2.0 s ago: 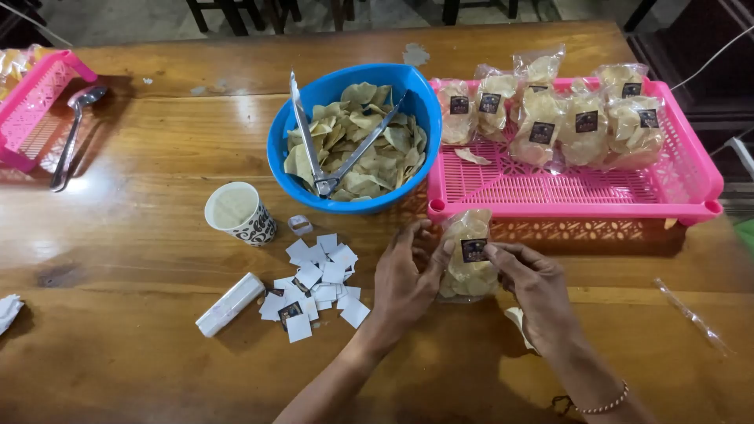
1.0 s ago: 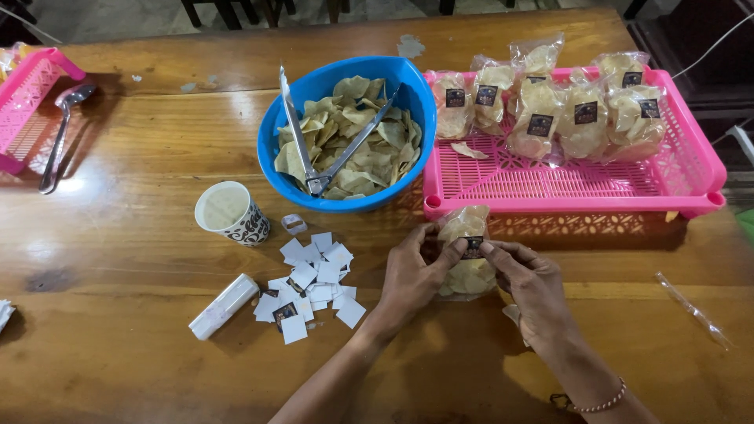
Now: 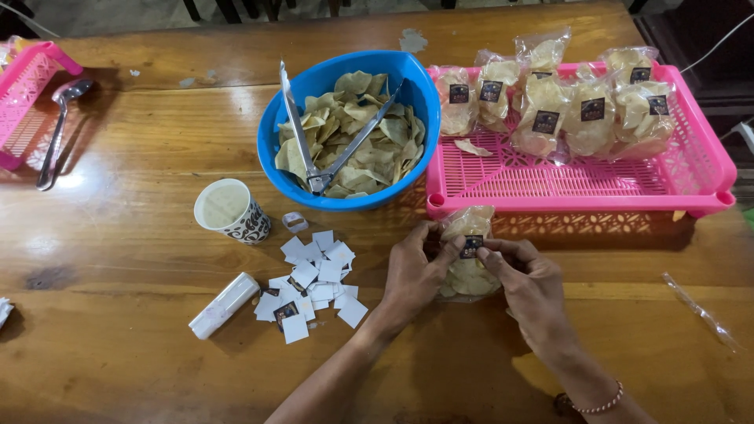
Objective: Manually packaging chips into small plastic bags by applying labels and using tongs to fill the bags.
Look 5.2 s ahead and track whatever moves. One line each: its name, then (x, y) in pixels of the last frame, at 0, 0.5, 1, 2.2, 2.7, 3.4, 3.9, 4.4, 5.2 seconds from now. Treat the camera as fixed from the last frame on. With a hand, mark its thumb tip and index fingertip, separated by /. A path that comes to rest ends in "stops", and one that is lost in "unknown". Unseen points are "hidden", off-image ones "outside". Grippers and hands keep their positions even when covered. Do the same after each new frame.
labeled bag of chips: (468, 253) (467, 251) (466, 252) (481, 285) (483, 298) (539, 120) (484, 110) (499, 108) (499, 111)
left hand: (465, 235)/(451, 236) (471, 248)/(452, 225) (471, 249)/(452, 223) (482, 288)/(475, 244) (488, 305)/(486, 252) (533, 138)/(510, 111) (485, 116)/(474, 102) (503, 115)/(485, 92) (508, 160)/(508, 132)
right hand: (471, 243)/(474, 240) (473, 253)/(478, 243) (475, 255)/(486, 248) (510, 246)/(494, 261) (507, 247)/(494, 279) (671, 210)/(592, 202) (616, 208)/(552, 207) (596, 213)/(537, 217) (547, 222)/(523, 229)

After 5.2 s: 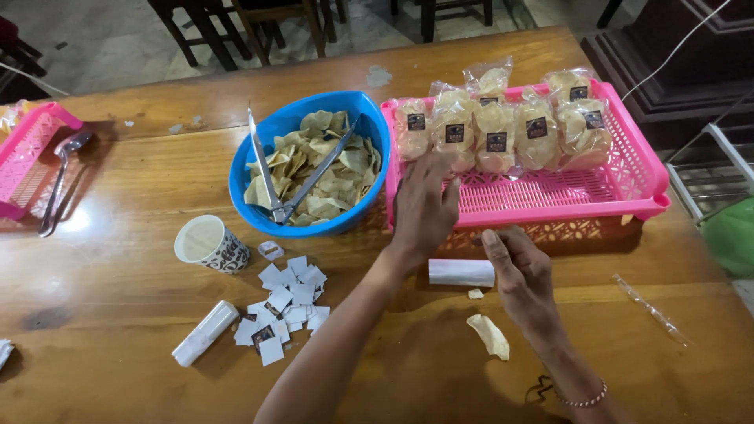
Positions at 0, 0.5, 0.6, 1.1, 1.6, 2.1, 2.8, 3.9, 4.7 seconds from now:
clear plastic bag: hidden hidden hidden hidden (463, 251) (475, 240) (437, 215) (455, 271) (420, 278)
clear plastic bag: hidden hidden hidden hidden hidden hidden (452, 261) (461, 283) hidden
white roll of plastic bags: (461, 272) (461, 272) (461, 274) (465, 277) (456, 271) (456, 270) (436, 270) stops
left hand: (459, 181)/(456, 156) (428, 286)/(436, 278) (445, 286)/(447, 269) (444, 272)/(447, 277) (437, 243)/(442, 251) (448, 232)/(451, 240) (404, 218)/(422, 227) (446, 268)/(435, 221) (426, 252)/(419, 247)
right hand: (492, 236)/(475, 243) (486, 236)/(485, 244) (486, 238)/(485, 246) (485, 242)/(484, 247) (506, 245)/(493, 260) (454, 291)/(453, 270) (448, 293)/(451, 240) (499, 267)/(495, 274) (469, 266)/(459, 262)

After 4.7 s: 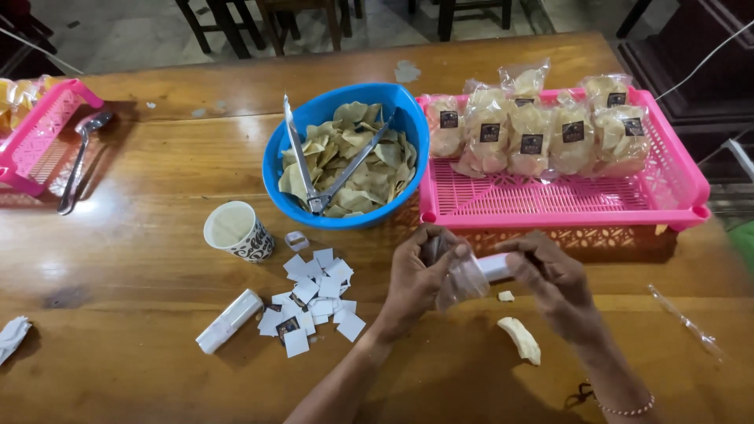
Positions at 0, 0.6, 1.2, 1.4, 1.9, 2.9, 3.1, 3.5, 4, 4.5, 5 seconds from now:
clear plastic bag: (458, 276) (463, 277) (466, 268) (468, 267) (467, 258) (439, 268) (439, 271) (448, 261) (457, 266) (464, 271) (473, 273)
clear plastic bag: hidden hidden (508, 263) (512, 263) (535, 256) (564, 267) stops
left hand: (467, 249)/(458, 244) (479, 260)/(464, 260) (458, 245)/(449, 230) (453, 247)/(451, 248) (443, 239)/(452, 232) (442, 237)/(441, 237) (448, 239)/(440, 239) (448, 238)/(419, 254) (440, 233)/(435, 239) (457, 235)/(455, 235) (452, 246)/(454, 233)
right hand: (509, 266)/(496, 262) (459, 303)/(473, 262) (531, 243)/(522, 257) (541, 239)/(529, 249) (557, 231)/(545, 251) (605, 220)/(646, 218) (558, 235)/(561, 234) (448, 297)/(476, 245) (506, 256)/(502, 254) (496, 258)/(503, 242) (522, 258)/(518, 256)

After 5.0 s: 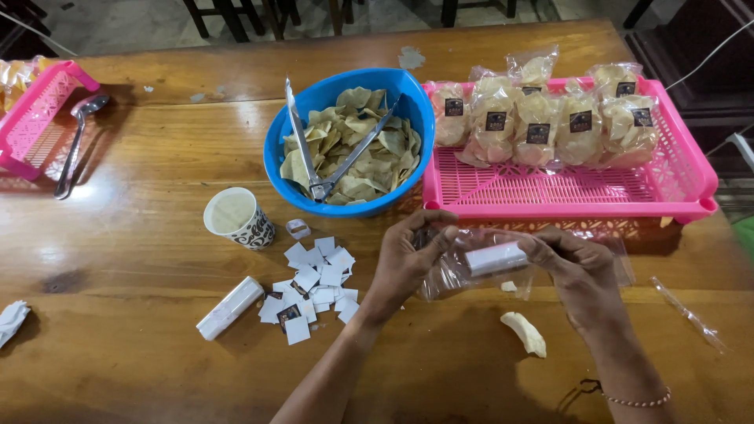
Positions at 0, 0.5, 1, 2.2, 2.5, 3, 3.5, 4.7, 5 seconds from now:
clear plastic bag: (477, 264) (525, 261) (521, 233) (487, 159) (482, 165) (478, 163) (478, 157) (481, 157) (482, 146)
left hand: (457, 236)/(458, 222) (474, 266)/(477, 260) (472, 232)/(457, 242) (492, 176)/(476, 191) (474, 181)/(463, 140) (481, 173)/(479, 174) (475, 167)/(479, 160) (459, 146)/(472, 173) (478, 156)/(487, 189)
right hand: (526, 249)/(523, 247) (592, 210)/(593, 225) (584, 209)/(583, 206) (518, 175)/(518, 184) (508, 187)/(510, 191) (507, 180)/(502, 161) (498, 176)/(507, 175) (514, 182)/(531, 136) (507, 177)/(510, 152)

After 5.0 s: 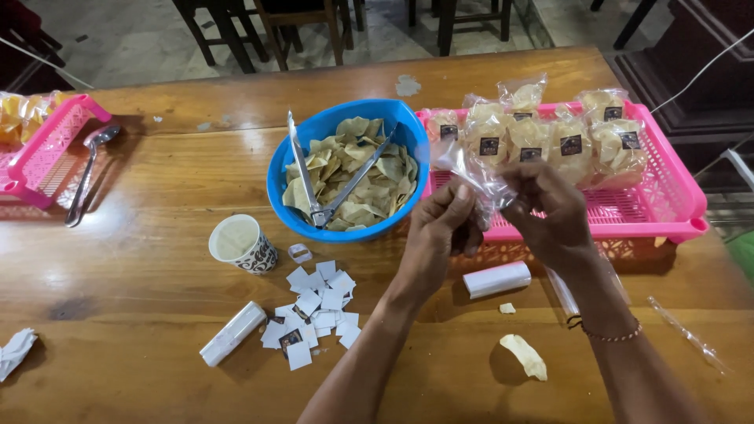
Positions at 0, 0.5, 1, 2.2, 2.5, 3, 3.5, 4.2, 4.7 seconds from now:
clear plastic bag: (474, 173) (486, 157) (480, 168) (479, 180) (485, 186) (491, 176) (487, 169) (513, 227) (493, 231)
clear plastic bag: (571, 290) (571, 290) (571, 290) (530, 262) (497, 256) (530, 266) stops
left hand: (469, 184)/(478, 215) (501, 213)/(464, 174) (455, 207)/(466, 185) (443, 204)/(449, 192) (457, 206)/(458, 194) (465, 205)/(465, 196) (475, 217)/(475, 203) (510, 241)/(503, 201) (512, 250)/(493, 209)
right hand: (499, 201)/(502, 177) (513, 191)/(519, 192) (501, 198)/(488, 193) (551, 286)/(553, 274) (515, 274)/(510, 245) (488, 218)/(499, 210) (490, 202)/(515, 205) (506, 237)/(501, 244) (506, 235)/(504, 220)

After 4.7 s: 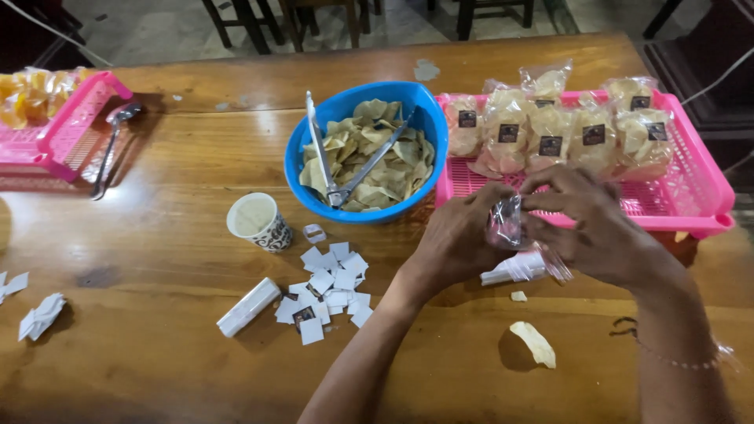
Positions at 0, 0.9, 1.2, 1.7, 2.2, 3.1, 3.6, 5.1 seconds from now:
clear plastic bag: (507, 221) (498, 247) (495, 249) (503, 248) (485, 251) (485, 253) (483, 252) (390, 171)
metal tongs: (349, 160) (333, 163) (334, 161) (369, 125) (388, 141) (399, 149) (386, 152) (455, 135)
left hand: (526, 241)/(508, 200) (469, 279)/(459, 270) (466, 276)/(455, 267) (477, 269)/(465, 261) (467, 273)/(473, 225) (473, 279)/(471, 233) (465, 267)/(473, 230) (399, 174)/(383, 136)
right hand: (520, 227)/(519, 211) (304, 174)/(390, 129) (315, 172)/(399, 129) (353, 151)/(415, 130) (387, 177)/(427, 127) (424, 161)/(437, 137) (414, 164)/(422, 141) (483, 165)/(493, 148)

